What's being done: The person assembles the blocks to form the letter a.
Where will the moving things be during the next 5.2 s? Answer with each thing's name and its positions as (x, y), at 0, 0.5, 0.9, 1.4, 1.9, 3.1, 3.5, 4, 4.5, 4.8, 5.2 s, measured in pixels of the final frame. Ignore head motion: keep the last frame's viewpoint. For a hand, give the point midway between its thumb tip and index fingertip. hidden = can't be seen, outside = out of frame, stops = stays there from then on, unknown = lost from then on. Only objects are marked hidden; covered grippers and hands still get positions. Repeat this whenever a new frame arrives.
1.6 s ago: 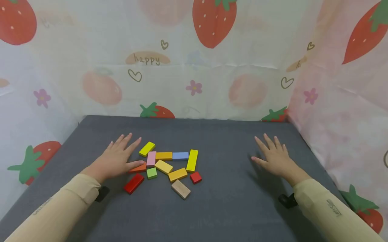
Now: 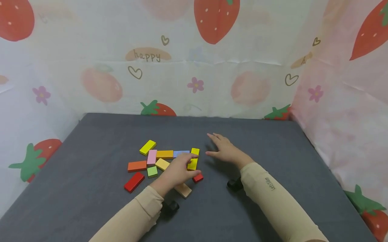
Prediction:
long yellow block: (193, 159) (193, 159) (193, 159) (194, 157) (196, 156) (223, 151) (225, 155) (223, 159) (222, 161) stops
small red square block: (198, 177) (198, 177) (197, 176) (197, 176) (199, 177) (221, 174) (222, 174) (222, 176) stops
left hand: (197, 162) (195, 169) (194, 174) (195, 175) (196, 175) (216, 167) (217, 168) (216, 172) stops
right hand: (204, 143) (195, 149) (193, 153) (194, 153) (196, 146) (220, 139) (221, 143) (219, 147) (218, 151) stops

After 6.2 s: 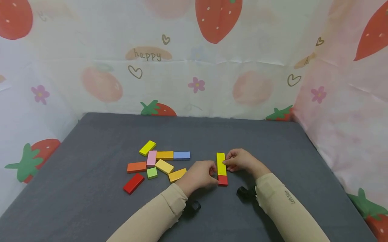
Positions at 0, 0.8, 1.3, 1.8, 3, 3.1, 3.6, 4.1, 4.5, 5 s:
orange-yellow rectangular block: (177, 175) (177, 175) (180, 175) (181, 176) (192, 155) (194, 154) (204, 153) (206, 152) (209, 152) (209, 152)
left hand: (213, 174) (178, 169) (179, 172) (180, 173) (192, 152) (194, 151) (203, 149) (204, 149) (207, 150) (207, 151)

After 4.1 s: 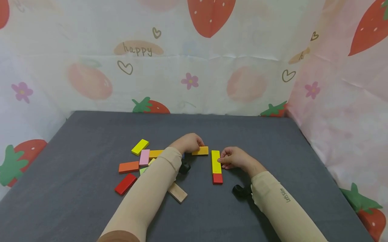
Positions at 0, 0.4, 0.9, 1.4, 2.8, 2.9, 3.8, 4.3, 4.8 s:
blue rectangular block: hidden hidden hidden hidden (176, 155) (176, 155) (183, 150) (187, 150) (188, 151)
left hand: (198, 147) (202, 148) (202, 149) (201, 148) (178, 152) (178, 152) (183, 147) (186, 146) (188, 148)

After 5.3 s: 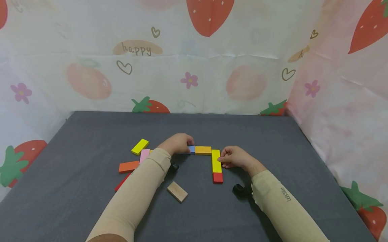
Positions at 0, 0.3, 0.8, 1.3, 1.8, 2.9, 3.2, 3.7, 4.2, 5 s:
left hand: (190, 148) (192, 148) (192, 151) (194, 152) (194, 152) (188, 148) (187, 155) (186, 176) (183, 186) (185, 187)

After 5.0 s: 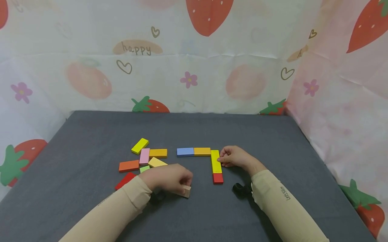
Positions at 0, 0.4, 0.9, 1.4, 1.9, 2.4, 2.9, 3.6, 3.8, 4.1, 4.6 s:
natural wood block: (182, 191) (196, 187) (214, 190) (222, 189) (222, 194) stops
left hand: (185, 186) (197, 181) (210, 180) (215, 181) (213, 186) (211, 186) (212, 195) (211, 193) (215, 191) (221, 192) (220, 192)

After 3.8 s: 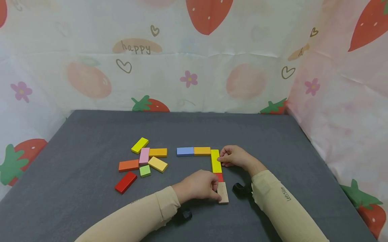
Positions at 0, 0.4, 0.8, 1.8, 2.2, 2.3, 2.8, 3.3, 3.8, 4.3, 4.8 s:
left hand: (214, 191) (221, 192) (220, 192) (219, 193) (219, 193) (219, 193) (207, 173) (177, 152) (168, 146) (165, 150) (165, 150)

